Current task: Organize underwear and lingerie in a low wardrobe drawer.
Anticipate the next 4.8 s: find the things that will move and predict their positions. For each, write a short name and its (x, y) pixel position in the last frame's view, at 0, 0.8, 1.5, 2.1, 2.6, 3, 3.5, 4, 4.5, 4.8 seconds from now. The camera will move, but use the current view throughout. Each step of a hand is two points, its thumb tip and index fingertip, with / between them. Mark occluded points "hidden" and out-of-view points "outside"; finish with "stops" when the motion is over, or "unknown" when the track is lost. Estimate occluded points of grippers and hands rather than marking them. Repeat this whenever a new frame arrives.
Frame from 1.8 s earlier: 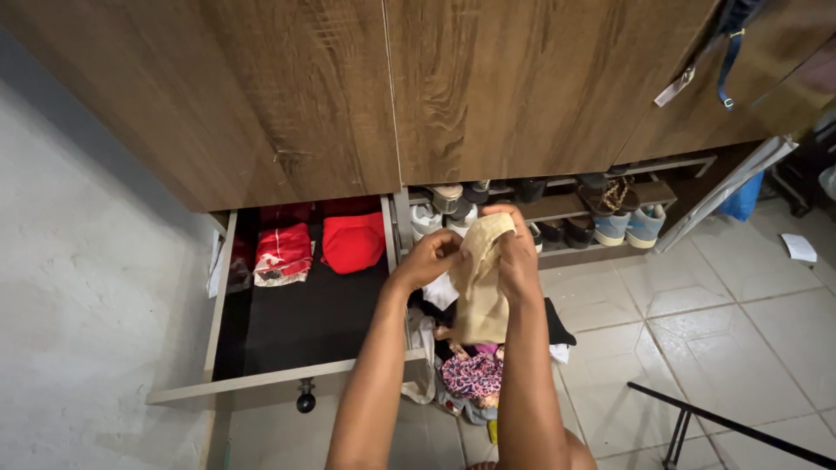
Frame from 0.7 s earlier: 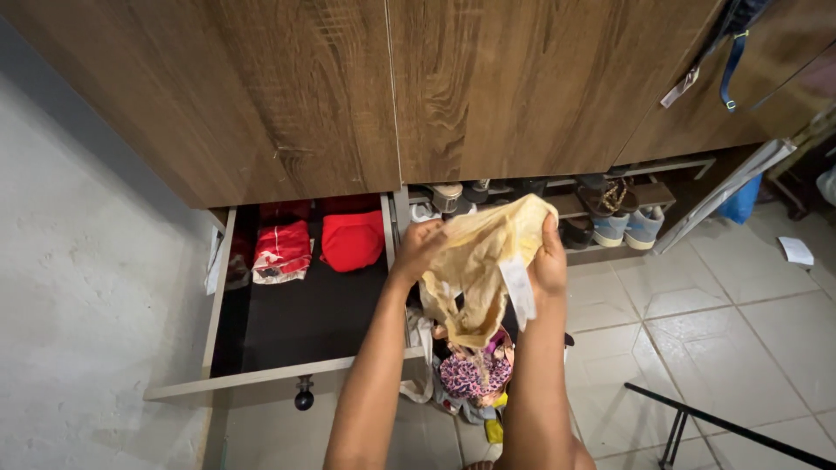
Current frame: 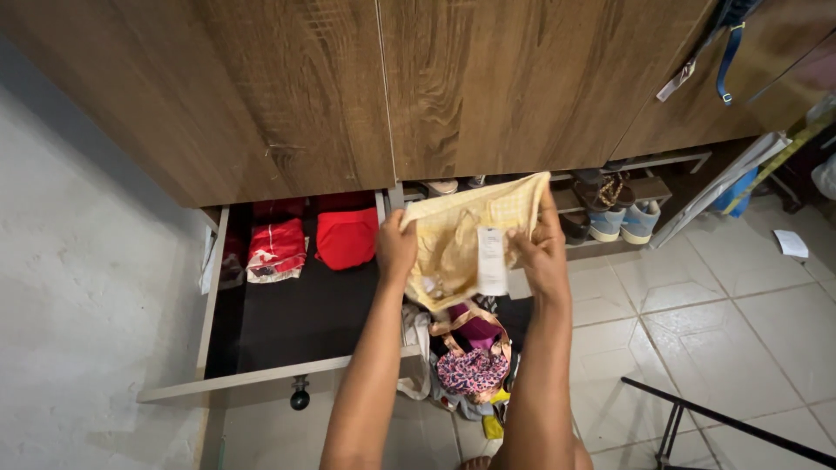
pale yellow crop top: (470, 244) (464, 251) (405, 254) (392, 266) (378, 243) (366, 237) (353, 234) (386, 262) (378, 240) (393, 229)
left hand: (415, 218)/(413, 214) (348, 201)/(344, 198) (270, 208)/(272, 194) (246, 251)/(291, 251) (263, 228)/(263, 222) (225, 207)/(232, 210) (200, 178)/(207, 177) (225, 234)/(215, 234) (217, 216)/(213, 213) (250, 175)/(250, 170)
right hand: (514, 235)/(543, 183) (574, 218)/(557, 212) (530, 219)/(524, 220) (529, 216)/(518, 213) (486, 180)/(479, 173) (489, 175)/(485, 164) (485, 139)/(486, 145) (522, 185)/(520, 171) (523, 156)/(519, 155) (510, 137)/(504, 143)

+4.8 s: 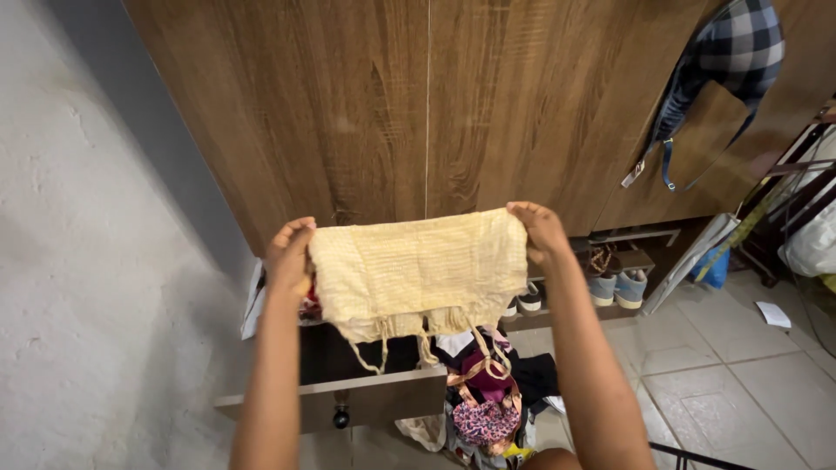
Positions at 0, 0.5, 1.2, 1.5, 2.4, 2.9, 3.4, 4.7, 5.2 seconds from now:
pale yellow crop top: (419, 272) (439, 297) (442, 295) (437, 299) (425, 275) (425, 282) (434, 282) (468, 246) (481, 266)
left hand: (315, 227)/(314, 223) (411, 230)/(413, 226) (404, 250)/(390, 221) (394, 284)/(409, 278) (387, 240)/(389, 246) (397, 252)/(417, 242) (430, 269)/(432, 256) (415, 271)/(459, 274) (439, 282)/(447, 286)
right hand: (509, 205)/(505, 209) (436, 223)/(437, 222) (435, 239)/(428, 236) (451, 232)/(442, 231) (455, 226)/(453, 224) (414, 256)/(427, 225) (445, 234)/(446, 216) (477, 236)/(490, 219) (495, 257)/(508, 244)

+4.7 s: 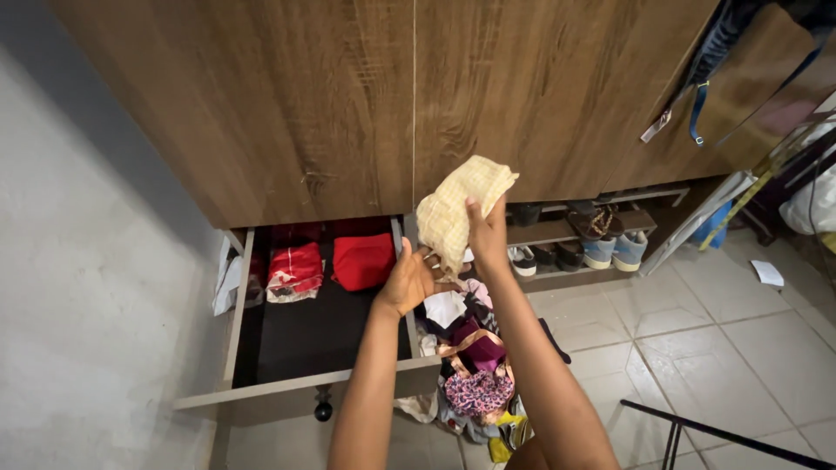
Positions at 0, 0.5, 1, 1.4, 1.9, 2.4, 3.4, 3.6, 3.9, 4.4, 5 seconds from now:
pale yellow crop top: (460, 209) (474, 230) (459, 234) (451, 248) (418, 259) (451, 288) (454, 260) (454, 259) (460, 257) (458, 255) (447, 257)
left hand: (401, 237)/(449, 239) (428, 247)/(437, 251) (423, 244)/(437, 248) (429, 246)/(439, 249) (412, 249)/(411, 251) (446, 287)/(449, 275) (443, 258)/(430, 242) (455, 280)/(449, 253) (455, 289)/(455, 269) (440, 282)/(437, 272) (431, 267)/(434, 251)
right hand: (470, 198)/(483, 178) (489, 221)/(502, 206) (458, 241)/(460, 227) (446, 260)/(449, 246) (446, 280)/(476, 254) (441, 307)/(448, 264) (462, 246)/(458, 239) (464, 243)/(460, 235) (478, 239)/(468, 235) (478, 241)/(463, 236) (460, 247)/(456, 237)

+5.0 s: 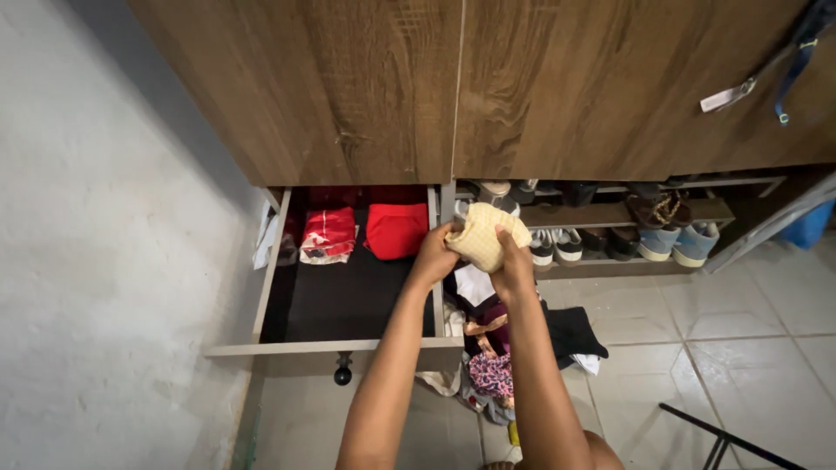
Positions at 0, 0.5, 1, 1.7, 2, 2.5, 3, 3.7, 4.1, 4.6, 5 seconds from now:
pale yellow crop top: (486, 236) (451, 244) (352, 243) (332, 268) (326, 263) (317, 296) (307, 292) (313, 285) (307, 302) stops
left hand: (468, 245)/(473, 228) (418, 239)/(439, 246) (342, 243)/(350, 229) (336, 252)/(339, 239) (330, 251)/(332, 239) (313, 274)/(304, 270) (328, 299)/(315, 274) (333, 293)/(317, 269) (369, 263)/(369, 256) (487, 224)/(474, 210) (558, 267)/(544, 258)
right hand: (501, 227)/(497, 216) (462, 234)/(459, 225) (369, 219)/(371, 219) (342, 245)/(344, 240) (345, 246)/(355, 232) (339, 261)/(361, 240) (337, 270)/(359, 246) (343, 276)/(360, 249) (354, 263)/(358, 241) (438, 241)/(447, 224) (507, 280)/(521, 262)

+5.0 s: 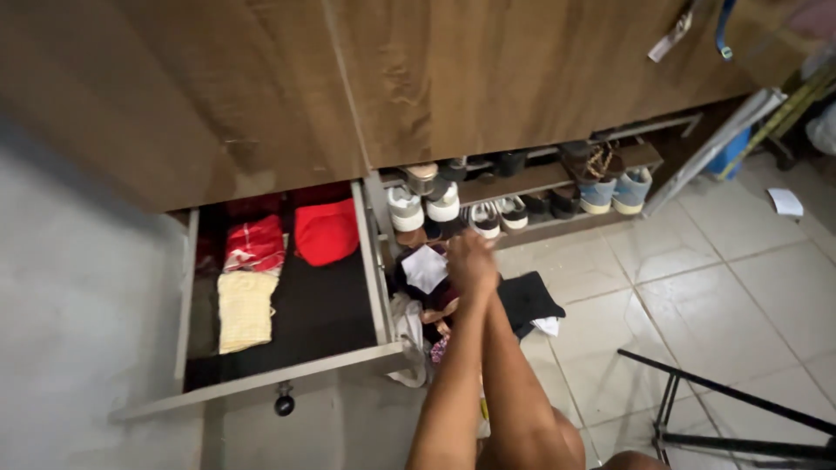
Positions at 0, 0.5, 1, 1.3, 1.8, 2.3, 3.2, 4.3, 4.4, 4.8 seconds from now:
small white cloth: (425, 269) (425, 269) (425, 269) (418, 284) (436, 288) (494, 299) (517, 321) stops
black underwear: (413, 286) (413, 286) (413, 286) (413, 286) (413, 286) (418, 283) (435, 262) (443, 258) (423, 269) (426, 268)
left hand: (489, 243)/(475, 236) (451, 302)/(453, 292) (449, 308)/(431, 296) (431, 310)/(426, 296) (455, 308)/(442, 300) (451, 320)/(438, 299) (410, 276)/(409, 271) (395, 205)/(406, 203) (386, 215)/(398, 209) (373, 217)/(385, 210)
right hand: (446, 263)/(457, 243) (440, 309)/(443, 295) (449, 309)/(456, 298) (452, 294)/(461, 289) (444, 293)/(445, 294) (495, 286)/(503, 285) (455, 253)/(450, 248) (454, 269)/(462, 252) (451, 259)/(462, 239) (476, 236)/(474, 226)

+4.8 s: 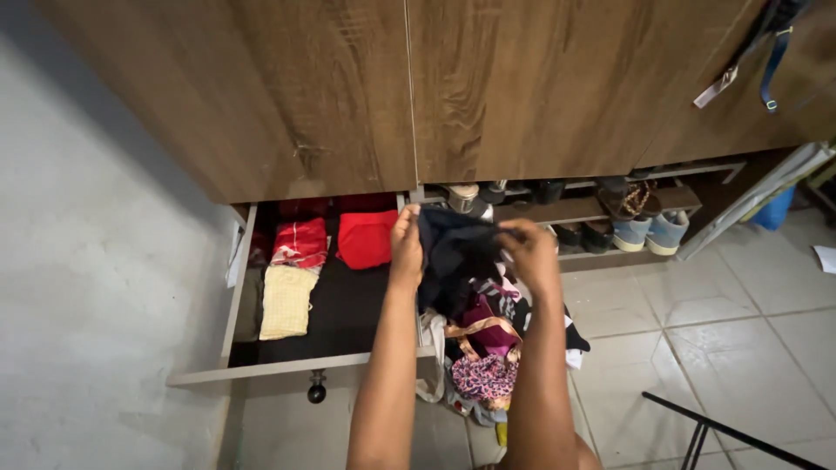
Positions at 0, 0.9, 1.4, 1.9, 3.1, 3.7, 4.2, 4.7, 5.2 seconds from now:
black underwear: (456, 255) (479, 247) (461, 268) (519, 253) (460, 263) (459, 292) (485, 263) (458, 290) (493, 246)
left hand: (410, 210)/(421, 205) (358, 220)/(367, 209) (429, 214)/(442, 205) (478, 264)/(475, 249) (460, 231)/(464, 224) (456, 229)/(466, 229) (483, 244)/(481, 235) (464, 225)/(462, 225) (439, 205)/(429, 205)
right hand: (501, 236)/(500, 227) (611, 222)/(613, 212) (484, 234)/(482, 222) (600, 217)/(586, 196) (459, 239)/(504, 192) (484, 233)/(494, 231) (498, 227)/(504, 218) (507, 227)/(513, 218) (541, 223)/(561, 216)

